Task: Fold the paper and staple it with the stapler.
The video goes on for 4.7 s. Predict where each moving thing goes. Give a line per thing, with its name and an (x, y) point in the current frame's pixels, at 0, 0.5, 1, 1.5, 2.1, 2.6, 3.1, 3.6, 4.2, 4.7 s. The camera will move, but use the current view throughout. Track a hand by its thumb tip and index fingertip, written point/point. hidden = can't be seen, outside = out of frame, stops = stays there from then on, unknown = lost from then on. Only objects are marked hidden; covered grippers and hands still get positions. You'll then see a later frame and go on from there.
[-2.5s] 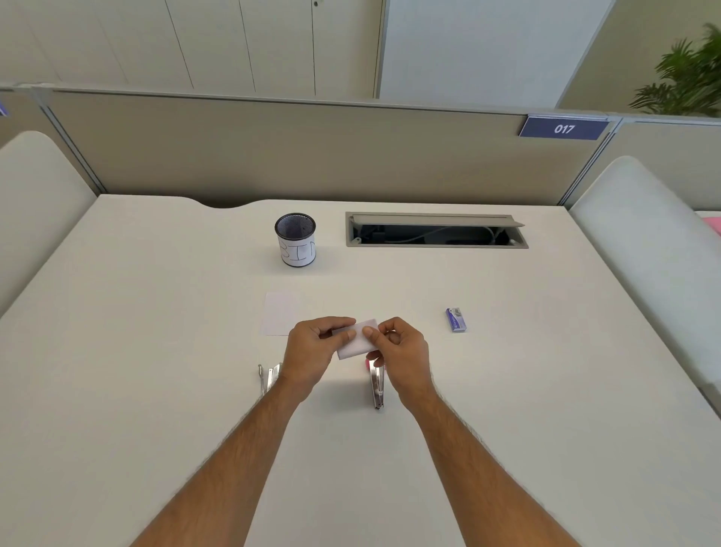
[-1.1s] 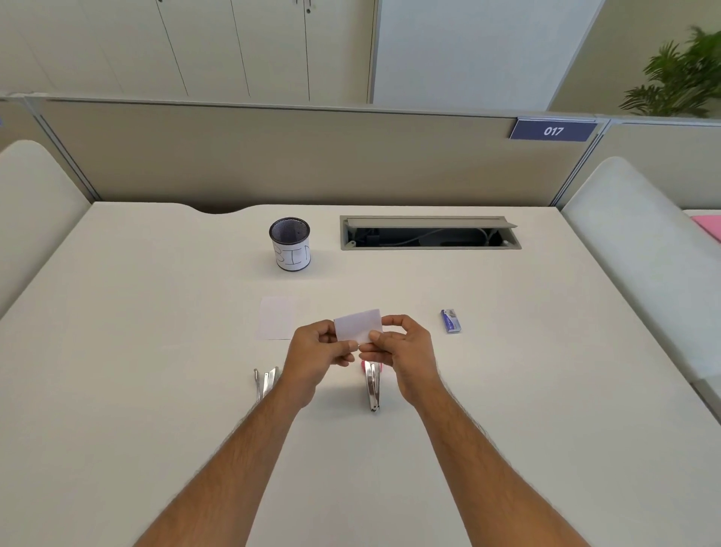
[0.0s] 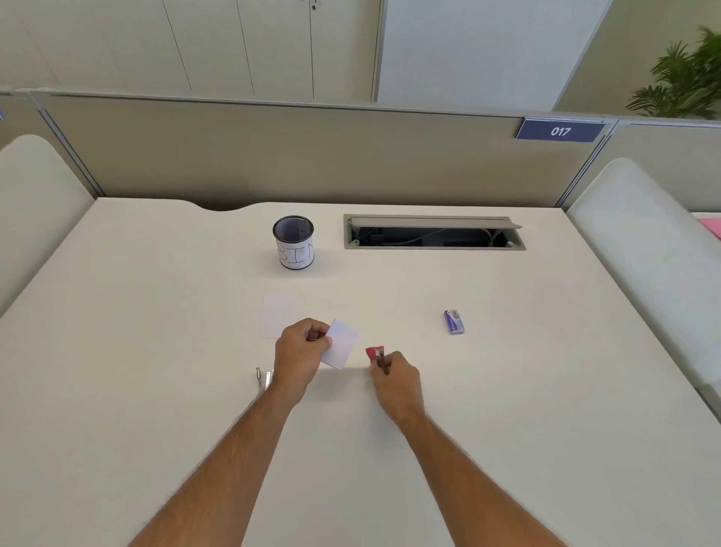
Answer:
folded white paper: (339, 344) (344, 342) (347, 348) (355, 348) (359, 349) (339, 345) (332, 342) (357, 334) (358, 323) (349, 312)
pink-tipped stapler: (379, 360) (367, 366) (365, 364) (368, 362) (371, 360) (379, 367) (378, 373) (377, 388) stops
left hand: (324, 344)/(330, 336) (330, 343)/(334, 334) (337, 347)/(342, 340) (344, 348)/(349, 343) (362, 339)/(358, 344) (327, 339)/(329, 338) (322, 338)/(323, 337) (358, 335)/(354, 337) (337, 326)/(341, 316) (330, 315)/(333, 305)
right hand: (377, 364)/(380, 370) (365, 357)/(357, 360) (359, 351)/(352, 360) (359, 353)/(361, 366) (364, 355)/(369, 366) (376, 367)/(387, 377) (375, 372)/(385, 380) (359, 317)/(353, 344) (360, 323)/(363, 319) (364, 310)/(357, 306)

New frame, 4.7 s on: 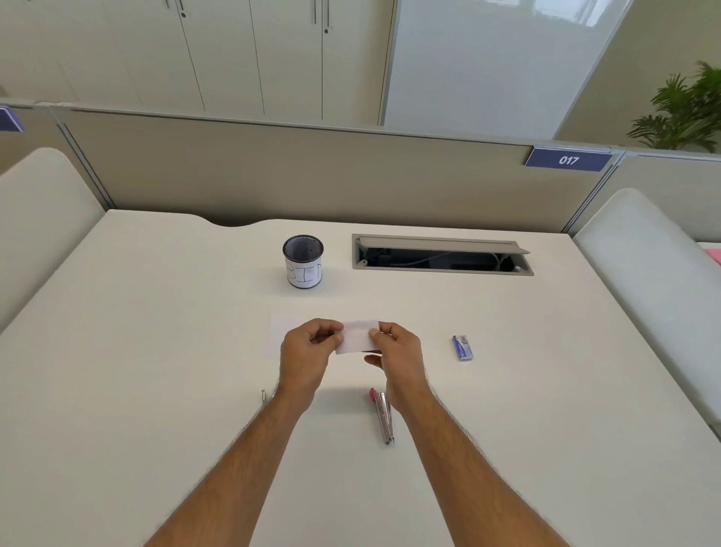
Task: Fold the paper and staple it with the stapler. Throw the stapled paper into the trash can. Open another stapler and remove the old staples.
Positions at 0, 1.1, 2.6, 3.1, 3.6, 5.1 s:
folded white paper: (358, 336) (296, 247) hidden hidden hidden hidden
silver metal stapler: (265, 397) (265, 397) (269, 418) (274, 424) (283, 401) (305, 396)
left hand: (339, 338)/(343, 329) (277, 282)/(281, 275) (272, 390)/(257, 395) (264, 402)/(266, 408) (282, 383)/(288, 381) (304, 377)/(301, 378)
right hand: (374, 334)/(366, 330) (313, 244)/(308, 248) (286, 401)/(293, 393) (286, 410)/(287, 392) (293, 386)/(290, 369) (312, 375)/(306, 363)

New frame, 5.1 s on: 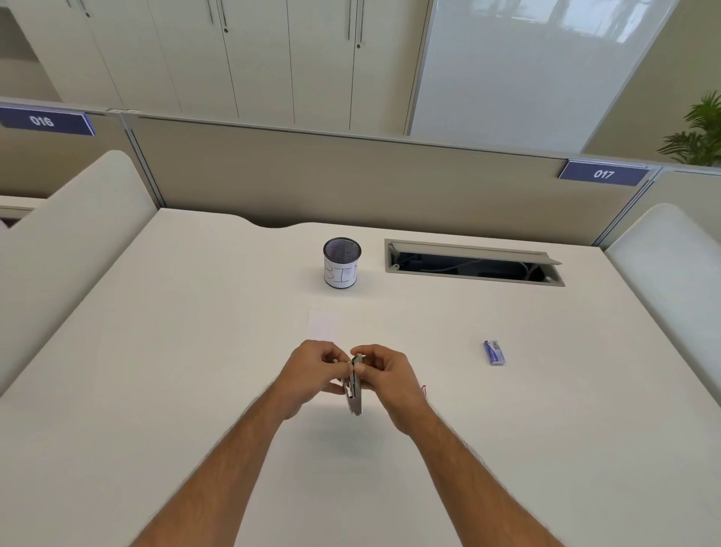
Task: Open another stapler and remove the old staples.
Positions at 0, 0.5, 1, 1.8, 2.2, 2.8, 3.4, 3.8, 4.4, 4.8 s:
silver metal stapler: (354, 386) (353, 384) (346, 364) (329, 387) (332, 393) (340, 388) (361, 365) (363, 364) (343, 380) (362, 367)
left hand: (349, 369)/(346, 370) (335, 365)/(334, 363) (324, 354)/(316, 345) (333, 375)/(341, 374) (344, 377)/(348, 372) (357, 376)/(368, 368) (354, 368)/(349, 372) (355, 362)/(347, 373) (353, 373)/(350, 375) (356, 364)/(348, 370)
right hand: (357, 369)/(350, 357) (359, 355)/(352, 346) (371, 345)/(374, 334) (366, 358)/(363, 355) (368, 358)/(358, 356) (369, 361)/(361, 351) (367, 364)/(358, 355) (369, 362)/(360, 355) stops

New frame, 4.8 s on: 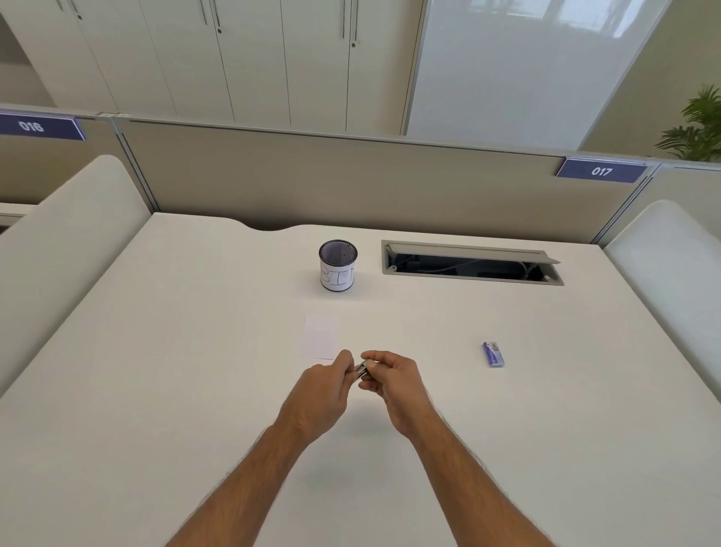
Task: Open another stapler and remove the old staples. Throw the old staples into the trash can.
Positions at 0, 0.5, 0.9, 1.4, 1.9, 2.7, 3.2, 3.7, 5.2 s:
silver metal stapler: (358, 373) (360, 377) (349, 382) (343, 378) (338, 381) (338, 388) (322, 392) (312, 405) (305, 415)
short strip of old staples: hidden hidden hidden hidden hidden hidden (353, 371) (350, 364) (350, 252)
left hand: (353, 369)/(345, 377) (341, 382)/(339, 378) (357, 392)/(352, 367) (345, 385)/(345, 387) (339, 386)/(341, 388) (337, 390)/(341, 392) (318, 404)/(315, 401) (311, 416)/(305, 412) (325, 274)/(327, 280)
right hand: (371, 368)/(361, 361) (384, 362)/(375, 353) (380, 356)/(371, 343) (376, 347)/(381, 338) (352, 371)/(348, 376) (354, 380)/(351, 397) (365, 371)/(354, 375) (361, 361)/(351, 366) (358, 250)/(351, 256)

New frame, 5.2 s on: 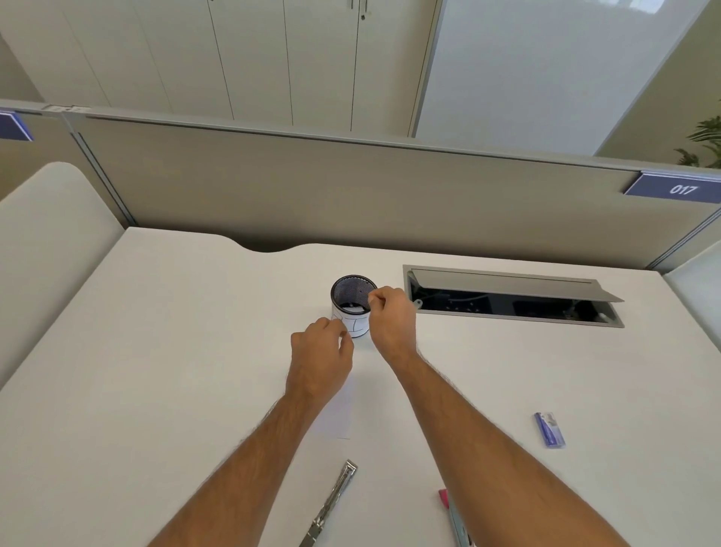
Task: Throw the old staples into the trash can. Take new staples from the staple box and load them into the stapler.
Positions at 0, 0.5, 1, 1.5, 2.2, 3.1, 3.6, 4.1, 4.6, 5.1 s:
blue and white staple box: (549, 430) (549, 430) (548, 426) (542, 428) (493, 465) (460, 470) (454, 467) stops
left hand: (340, 332)/(343, 336) (411, 392)/(411, 399) (497, 445)/(497, 453) (518, 450)/(513, 454) (491, 470)/(476, 459) (449, 460)/(440, 459) (445, 457)/(435, 457) (441, 458)/(433, 459) stops
right hand: (381, 295)/(372, 301) (486, 390)/(484, 380) (543, 437)/(564, 437) (545, 445)/(551, 443) (495, 486)/(501, 475) (479, 505)/(479, 485) (487, 490)/(496, 488) (493, 494)/(478, 496) (480, 489)/(481, 505) (493, 487)/(509, 516)

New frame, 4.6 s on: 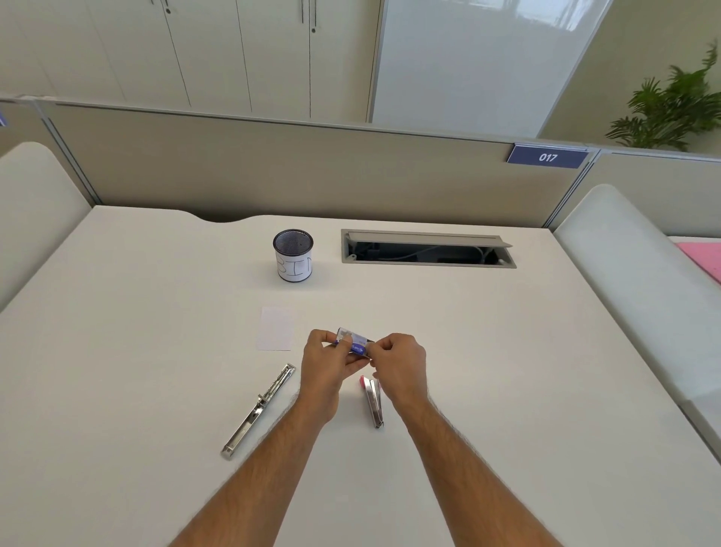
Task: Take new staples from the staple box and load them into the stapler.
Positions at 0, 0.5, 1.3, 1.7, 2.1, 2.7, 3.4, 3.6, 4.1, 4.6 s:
blue and white staple box: (354, 343) (357, 342) (356, 339) (353, 337) (355, 338) (367, 349) (435, 327) (443, 322) stops
left hand: (348, 336)/(342, 339) (348, 335)/(342, 339) (344, 333)/(338, 326) (345, 332)/(337, 325) (350, 336)/(347, 328) (357, 349)/(358, 330) (364, 352)/(373, 353) (366, 348)/(375, 351) (372, 343)/(378, 345) (359, 355)/(364, 348)
right hand: (373, 349)/(374, 361) (383, 348)/(388, 359) (374, 345)/(368, 339) (370, 345)/(367, 342) (368, 347)/(371, 345) (363, 362)/(367, 346) (434, 336)/(440, 342) (442, 332)/(447, 337) (444, 317)/(452, 325) (372, 334)/(360, 338)

